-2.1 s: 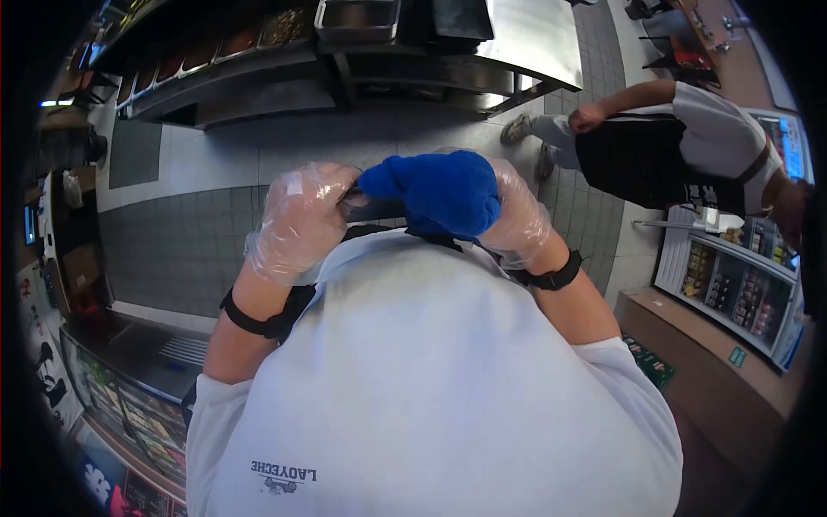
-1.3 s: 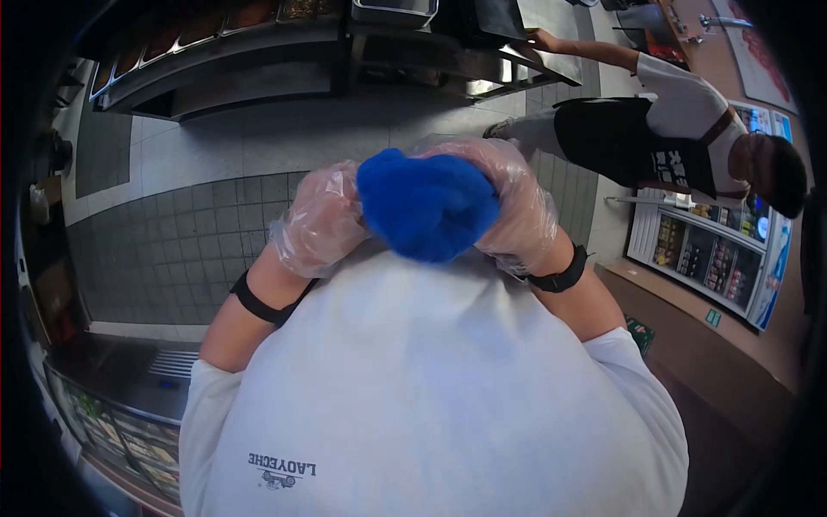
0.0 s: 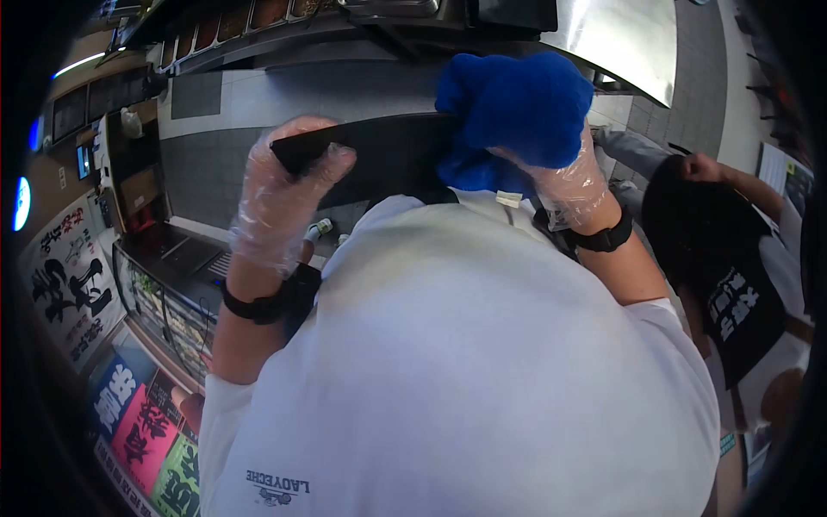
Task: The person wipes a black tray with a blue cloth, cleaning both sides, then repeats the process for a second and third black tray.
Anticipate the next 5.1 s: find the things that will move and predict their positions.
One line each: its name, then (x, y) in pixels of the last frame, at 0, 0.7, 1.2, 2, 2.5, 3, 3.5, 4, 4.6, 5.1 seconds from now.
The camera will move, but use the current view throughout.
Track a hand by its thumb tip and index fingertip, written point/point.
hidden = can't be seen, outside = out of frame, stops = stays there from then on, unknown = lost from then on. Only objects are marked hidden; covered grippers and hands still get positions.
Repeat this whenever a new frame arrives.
blue cloth: (514, 114) (560, 137) (591, 262) (292, 162) (258, 146) (386, 284) (526, 286) (720, 299) (439, 113) (313, 41)
black rectangular tray: (381, 155) (424, 152) (429, 264) (242, 157) (242, 126) (318, 178) (396, 184) (585, 142) (404, 24) (251, 58)
left hand: (352, 161)/(342, 140) (371, 185)/(360, 163) (423, 226)/(424, 175) (247, 141)/(231, 112) (229, 117)/(222, 98) (285, 157)/(273, 127) (349, 43)/(431, 94) (476, 144)/(517, 90) (342, 56)/(359, 44) (222, 70)/(237, 61)
right hand: (474, 142)/(477, 109) (486, 176)/(484, 119) (490, 283)/(487, 227) (284, 159)/(254, 107) (248, 148)/(233, 99) (330, 231)/(324, 181) (529, 358)/(544, 365) (737, 326)/(754, 241) (476, 166)/(487, 68) (322, 82)/outside

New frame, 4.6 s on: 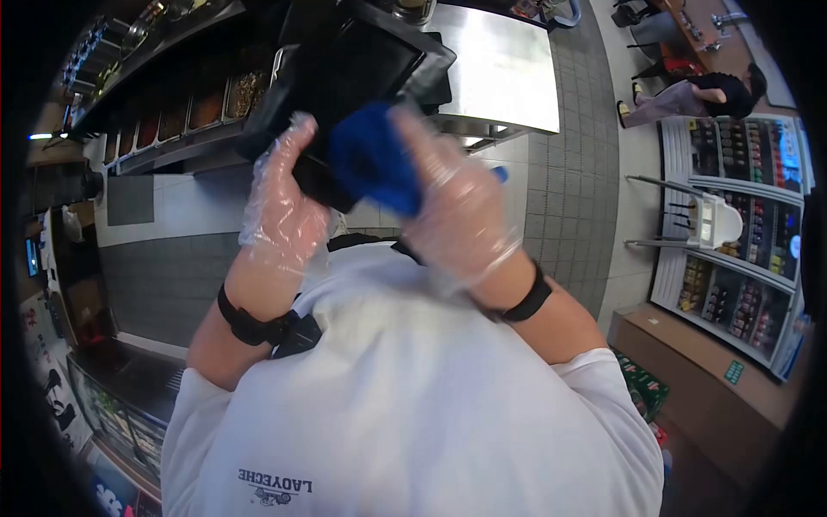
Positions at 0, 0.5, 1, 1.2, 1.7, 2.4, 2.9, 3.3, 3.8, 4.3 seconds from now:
blue cloth: (377, 158) (286, 111) (272, 145) (288, 182) (371, 187) (480, 163) (502, 149) (386, 160) (386, 193) (474, 226)
black rectangular tray: (346, 97) (228, 128) (262, 110) (305, 104) (353, 97) (418, 133) (384, 116) (280, 114) (311, 124) (405, 151)
left hand: (307, 122)/(313, 116) (204, 136)/(211, 134) (233, 127)/(244, 121) (269, 126)/(281, 123) (326, 116)/(322, 109) (403, 144)/(376, 130) (355, 139)/(334, 120) (252, 140)/(251, 126) (290, 192)/(294, 156) (379, 233)/(381, 206)
right hand: (410, 194)/(406, 117) (292, 143)/(294, 73) (282, 182)/(294, 117) (305, 210)/(317, 145) (381, 216)/(394, 155) (475, 201)/(492, 152) (481, 184)/(501, 131) (366, 155)/(390, 120) (351, 171)/(380, 155) (433, 217)/(464, 182)

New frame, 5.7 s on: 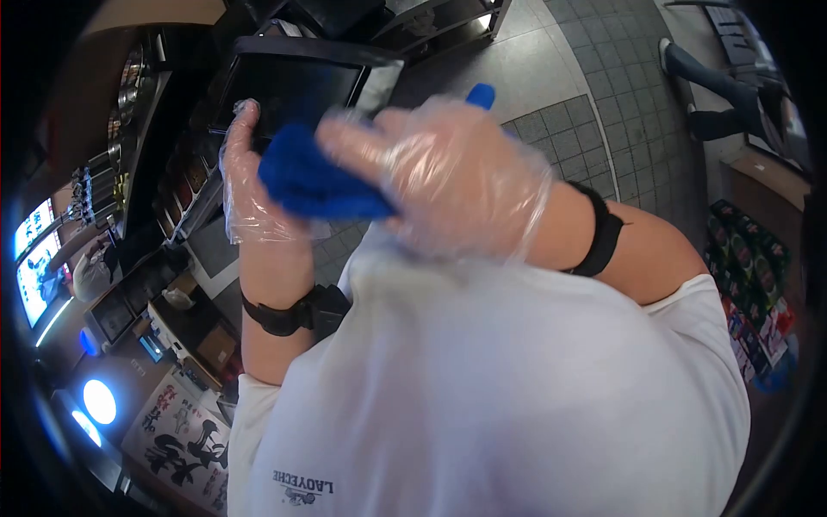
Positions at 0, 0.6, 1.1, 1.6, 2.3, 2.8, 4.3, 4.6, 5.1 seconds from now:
blue cloth: (320, 178) (234, 134) (243, 205) (373, 232) (605, 252) (550, 227) (223, 137) (271, 46) outside
black rectangular tray: (308, 97) (189, 187) (181, 238) (224, 266) (413, 309) (341, 238) (186, 176) (213, 113) (260, 9)
left hand: (251, 105)/(272, 96) (221, 205)/(191, 184) (233, 246)/(221, 229) (329, 267)/(321, 245) (182, 421)/(252, 310) (271, 300)/(283, 248) (204, 190)/(187, 181) (207, 132)/(201, 114) (266, 37)/(251, 27)
right hand: (403, 199)/(344, 127) (210, 176)/(216, 112) (220, 238)/(227, 191) (334, 239)/(336, 197) (577, 282)/(542, 222) (575, 197)/(595, 142) (224, 158)/(220, 106) (262, 63)/(264, 13) outside

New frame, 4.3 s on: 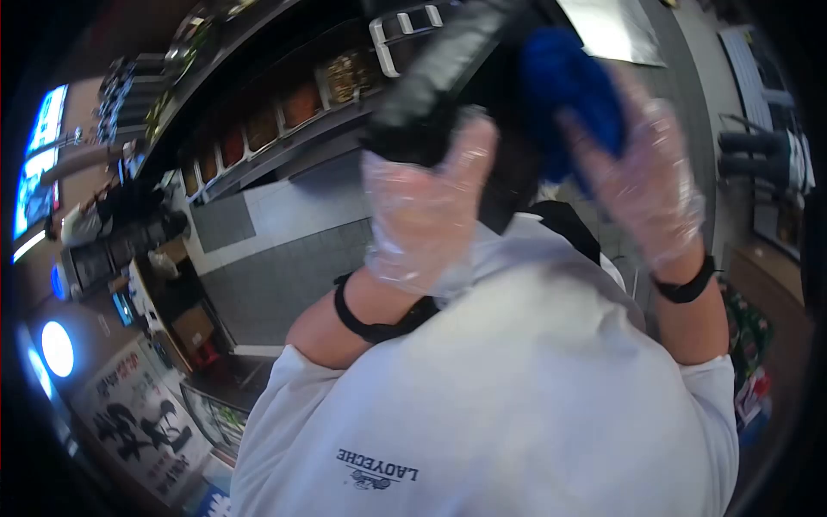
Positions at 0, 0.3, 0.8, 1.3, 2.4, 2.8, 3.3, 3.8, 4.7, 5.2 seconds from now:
blue cloth: (569, 103) (631, 66) (666, 8) (679, 39) outside outside outside (700, 50) (721, 53) (675, 54)
black rectangular tray: (465, 103) (542, 64) (607, 16) (638, 6) outside outside outside (643, 21) (678, 18) (613, 7)
left hand: (486, 139)/(473, 112) (538, 79)/(516, 51) (617, 49)/(602, 25) (657, 42)/(634, 2) (536, 4)/outside (491, 7)/outside (532, 3)/outside outside (676, 46)/(630, 4) (632, 77)/(610, 41)
right hand: (563, 127)/(577, 71) (624, 73)/(628, 31) (674, 32)/(667, 3) (678, 44)/outside outside outside outside (697, 48)/(694, 26) (724, 43)/(703, 31) (680, 28)/(637, 15)

